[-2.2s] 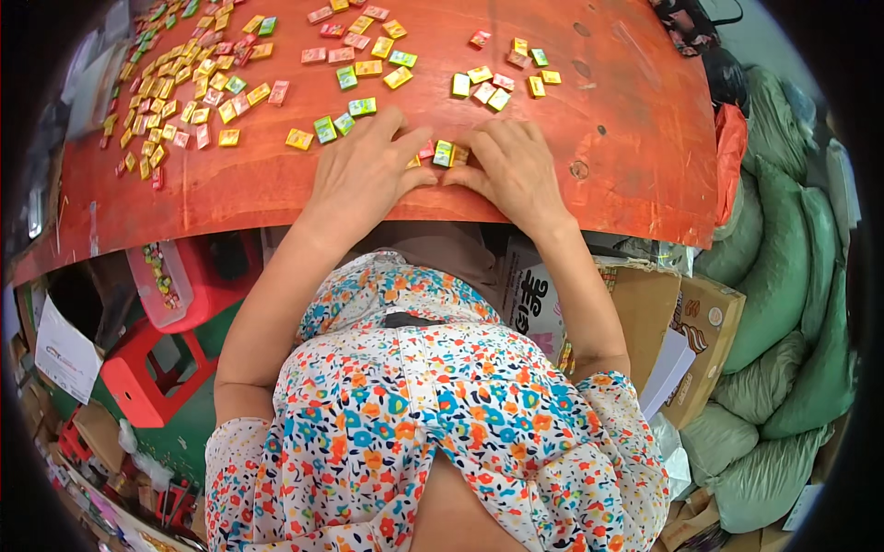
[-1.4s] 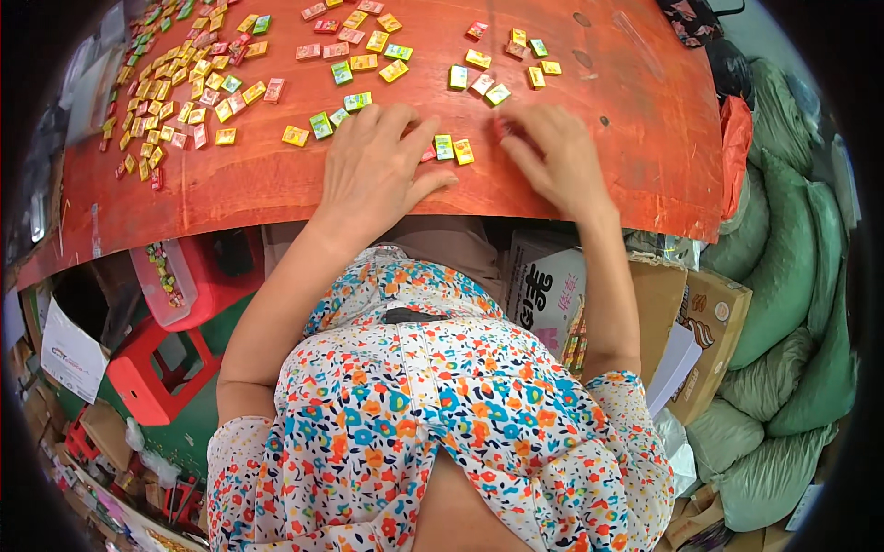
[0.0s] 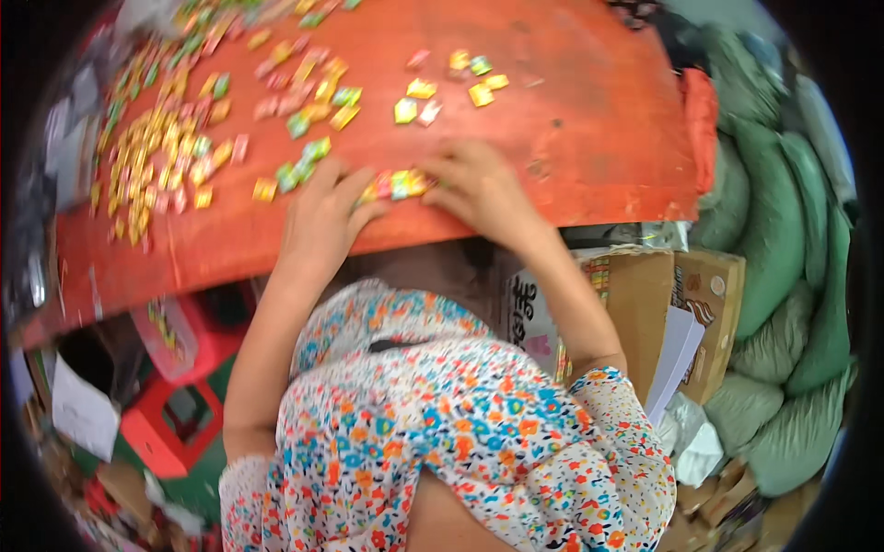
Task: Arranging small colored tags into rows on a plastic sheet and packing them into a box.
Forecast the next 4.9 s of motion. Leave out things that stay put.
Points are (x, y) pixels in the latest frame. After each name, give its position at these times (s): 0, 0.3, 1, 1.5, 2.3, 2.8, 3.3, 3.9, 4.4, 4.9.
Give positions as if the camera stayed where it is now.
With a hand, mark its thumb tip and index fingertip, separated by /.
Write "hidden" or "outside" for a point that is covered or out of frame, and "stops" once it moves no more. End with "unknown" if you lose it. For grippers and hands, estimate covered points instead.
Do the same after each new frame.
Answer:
row of colored tags: (398, 185) (384, 182) (364, 181) (364, 181) (489, 131) (549, 110) (535, 106) (545, 63) (580, 45) (580, 45)
clear plastic tray: (571, 44) (571, 44) (571, 44) (527, 97) (554, 112) (554, 112) (540, 109) (544, 63) (580, 45) (580, 45)
left hand: (378, 209)/(365, 176) (356, 206)/(342, 175) (297, 213)/(268, 183) (326, 210)/(301, 169) (472, 147)/(455, 120) (521, 119)/(523, 85) (514, 164)/(515, 88) (533, 166)/(526, 81) (116, 144)/(98, 132) (130, 48)/(127, 63)
right hand: (429, 196)/(424, 165) (400, 194)/(394, 164) (566, 72)/(565, 57) (540, 132)/(545, 106) (499, 146)/(497, 118) (563, 128)/(568, 107) (538, 148)/(549, 106) (567, 96)/(568, 67) (535, 66)/(545, 38) (503, 94)/(513, 65)

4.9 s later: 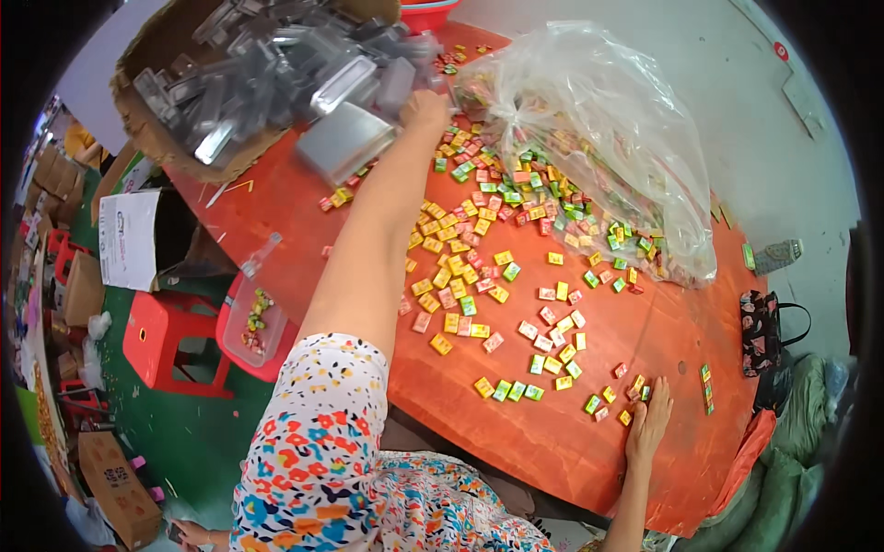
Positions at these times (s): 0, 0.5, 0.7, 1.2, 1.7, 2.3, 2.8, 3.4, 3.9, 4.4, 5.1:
clear plastic tray: hidden (430, 59) (425, 58) (659, 358) (673, 417) (676, 428) (666, 429) (661, 426) (671, 428) (674, 428) (657, 460)
left hand: (450, 98)/(434, 104) (433, 91)/(415, 90) (435, 76)/(426, 80) (620, 361)/(636, 368) (655, 420)/(659, 408) (651, 439)/(657, 408) (651, 436)/(656, 409) (650, 433)/(652, 408) (652, 438)/(655, 414) (654, 443)/(661, 417) (653, 440)/(655, 412)
right hand: (641, 401)/(660, 380) (637, 400)/(655, 378) (638, 401)/(656, 378) (615, 394)/(622, 380) (679, 430)/(677, 430) (637, 451)/(636, 446) (678, 427)/(682, 427) (666, 440)/(661, 441) (642, 450)/(636, 446) (651, 448)/(642, 451) (641, 456)/(648, 447)

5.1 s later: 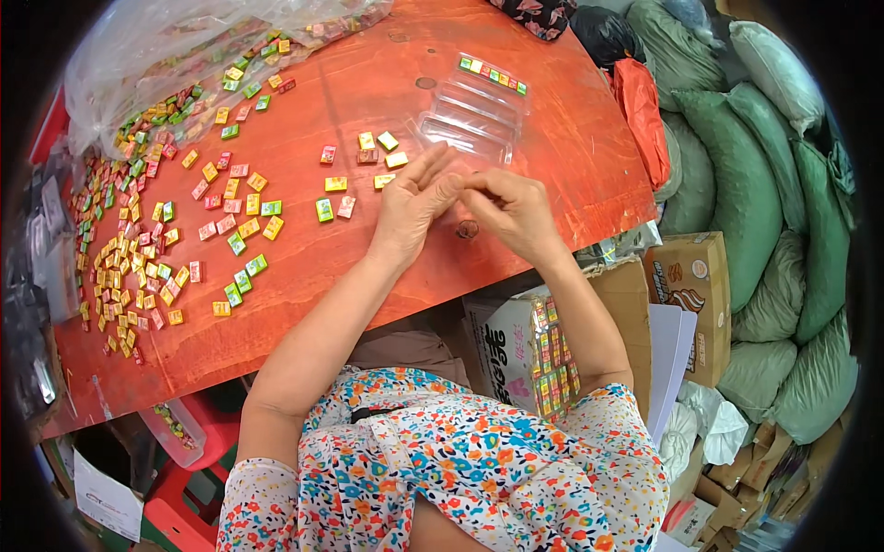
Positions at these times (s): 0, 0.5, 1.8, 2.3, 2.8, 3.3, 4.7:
clear plastic tray: (460, 186) (468, 169) stops
left hand: (452, 170)/(441, 144) (340, 156)/(338, 137) (317, 291)/(296, 252) (318, 285)/(312, 246) (331, 270)/(307, 249) (315, 277)/(301, 270) (312, 276)/(283, 254)
right hand: (463, 196)/(461, 181) (490, 192)/(499, 187) (338, 220)/(328, 203) (348, 225)/(330, 207) (332, 234)/(323, 219) (316, 215)/(305, 207) (346, 242)/(332, 222)

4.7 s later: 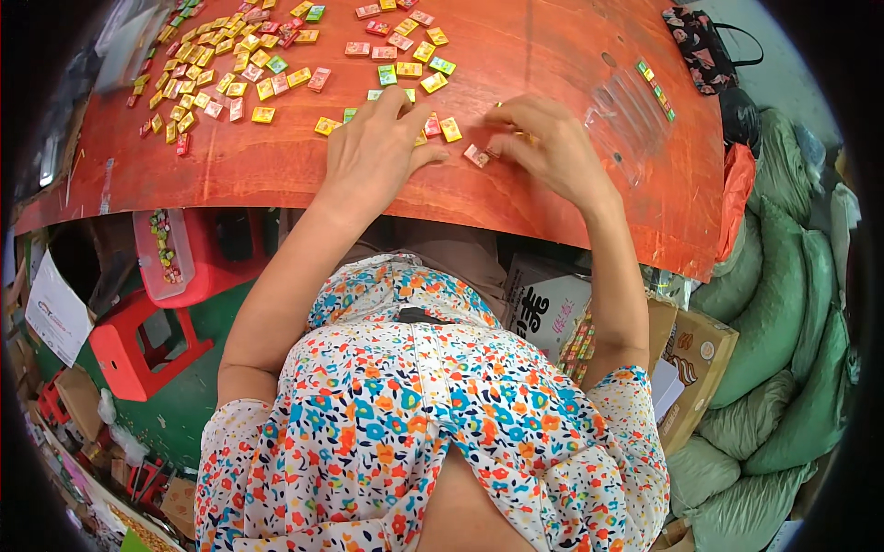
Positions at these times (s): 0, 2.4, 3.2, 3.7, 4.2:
row of colored tags: (432, 128) (456, 130) (650, 101) stops
left hand: (438, 150)/(422, 114) (425, 143)/(424, 115) (636, 90)/(644, 81) (625, 108)/(631, 75) (504, 0)/outside
right hand: (493, 140)/(488, 114) (480, 144)/(480, 119) (651, 118)/(659, 108) (640, 117)/(652, 99) (609, 120)/(617, 94)

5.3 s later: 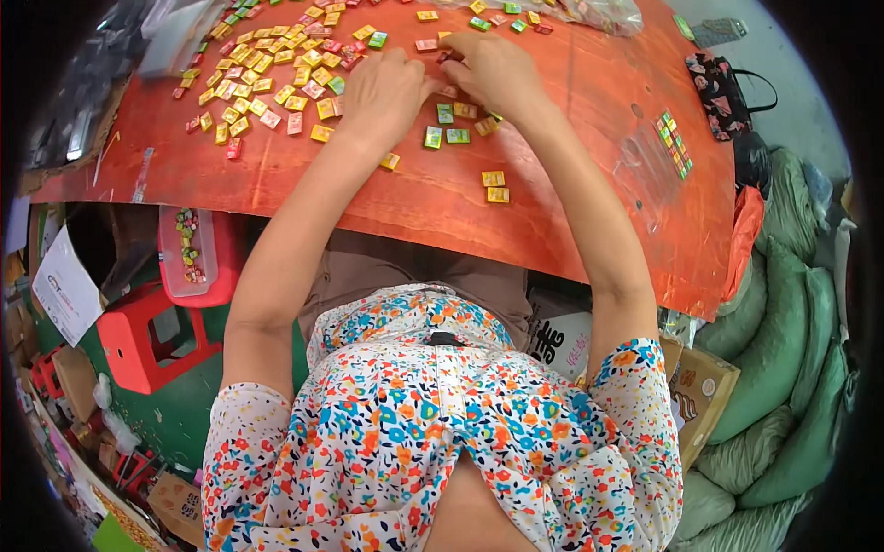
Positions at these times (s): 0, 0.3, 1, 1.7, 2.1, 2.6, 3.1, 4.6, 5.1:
row of colored tags: hidden hidden hidden hidden (492, 193) (478, 191) (485, 191) (490, 192) (517, 198)
left hand: (430, 86)/(409, 81) (439, 111)/(433, 101) (490, 206)/(490, 182) (475, 205)/(469, 180) (477, 211)/(476, 183) (433, 143)/(430, 123) (449, 212)/(440, 189) (458, 220)/(451, 177) (480, 202)/(480, 175)
right hand: (449, 64)/(452, 45) (521, 154)/(523, 136) (540, 199)/(543, 180) (502, 203)/(519, 179) (502, 208)/(510, 176) (475, 144)/(455, 119) (523, 196)/(524, 170) (548, 182)/(540, 157) (524, 209)/(528, 180)

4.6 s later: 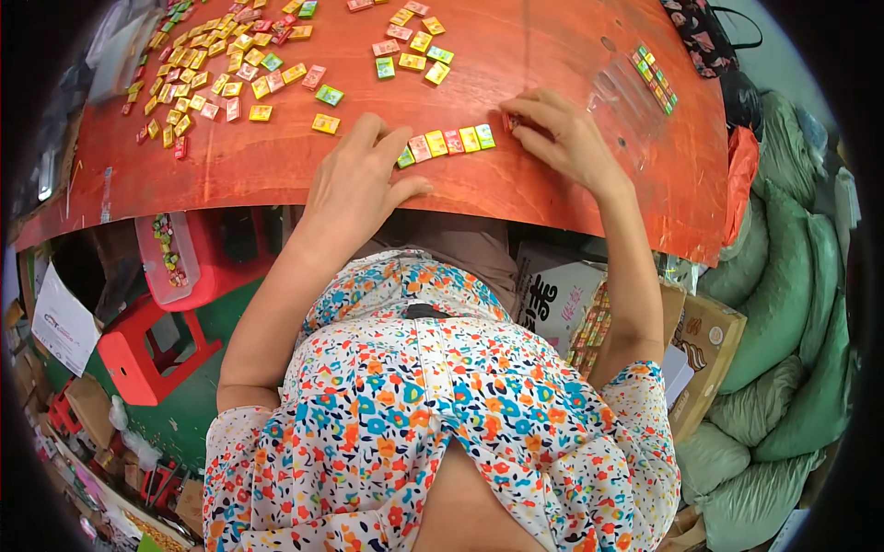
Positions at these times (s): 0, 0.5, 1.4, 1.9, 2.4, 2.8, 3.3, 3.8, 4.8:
row of colored tags: (445, 144) (476, 146) (647, 93) (647, 95) (640, 82) stops
left hand: (419, 180)/(404, 135) (441, 157)/(438, 128) (621, 80)/(633, 68) (620, 116)/(631, 77) (571, 120)/(567, 59) (307, 98)/(273, 64) (337, 106)/(301, 65) (357, 105)/(343, 68) (380, 106)/(382, 82)
right hand: (516, 127)/(503, 101) (492, 159)/(493, 127) (646, 114)/(654, 100) (631, 121)/(642, 99) (626, 96)/(634, 74) (349, 26)/(347, 14) (359, 42)/(349, 35) (453, 95)/(454, 76) (456, 96)/(456, 79)

